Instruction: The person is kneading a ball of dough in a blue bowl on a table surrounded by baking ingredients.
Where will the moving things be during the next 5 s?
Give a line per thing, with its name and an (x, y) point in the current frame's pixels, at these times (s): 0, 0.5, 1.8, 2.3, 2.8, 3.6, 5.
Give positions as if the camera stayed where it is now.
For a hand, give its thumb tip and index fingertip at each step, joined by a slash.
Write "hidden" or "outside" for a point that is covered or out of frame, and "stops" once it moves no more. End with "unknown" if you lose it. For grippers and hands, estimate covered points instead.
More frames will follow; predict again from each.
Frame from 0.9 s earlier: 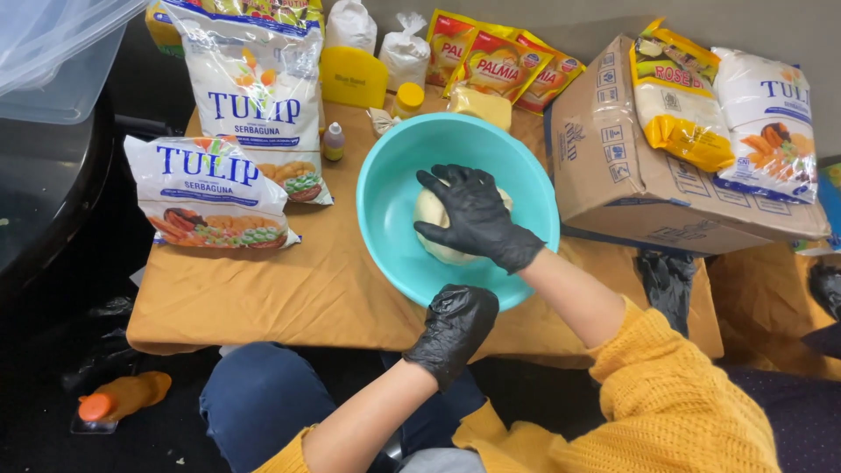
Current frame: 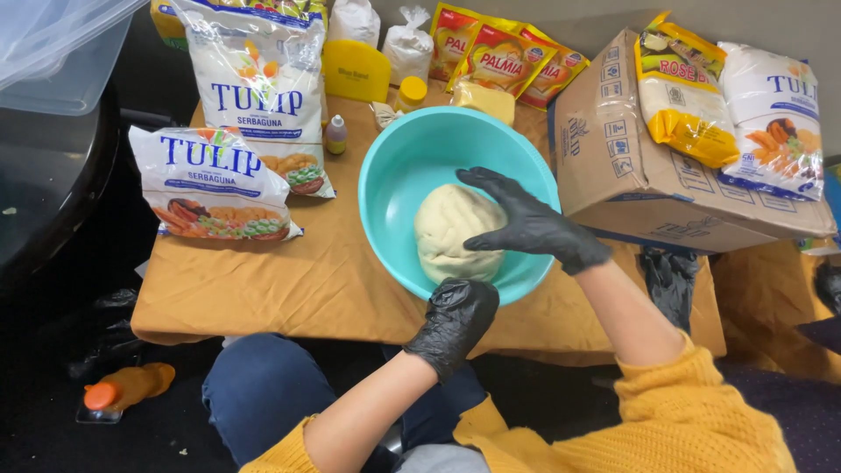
pale ball of dough: (459, 234) (436, 237) (467, 233) (438, 218) (458, 244) (457, 247) (464, 227)
right hand: (461, 247)/(458, 176) (405, 272)/(401, 188) (479, 242)/(485, 226) (387, 202)/(403, 189) (454, 275)/(444, 209) (480, 263)/(448, 218) (461, 224)/(468, 167)

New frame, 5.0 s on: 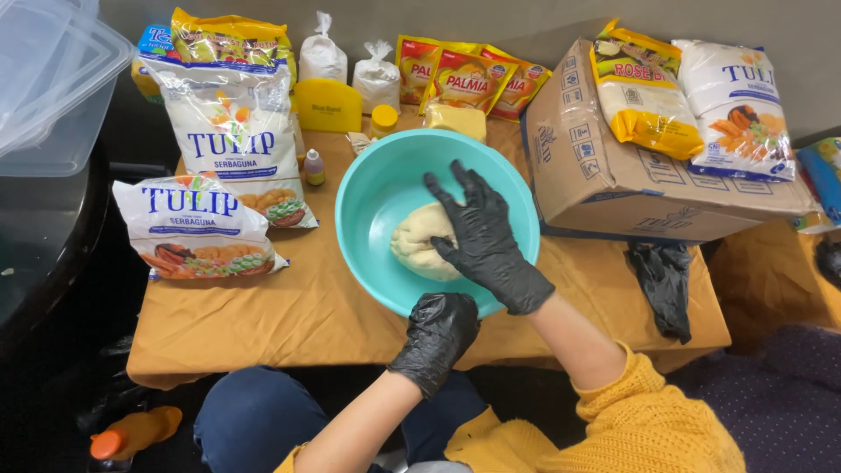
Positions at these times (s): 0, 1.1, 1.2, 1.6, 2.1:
pale ball of dough: (435, 242) (438, 252) (435, 250) (414, 245) (418, 246)
left hand: (481, 309)/(462, 295) (474, 317)/(462, 299) stops
right hand: (432, 239)/(431, 184) (459, 264)/(435, 250) (446, 266)/(435, 254) (394, 230)/(375, 205) (368, 268)/(354, 220)

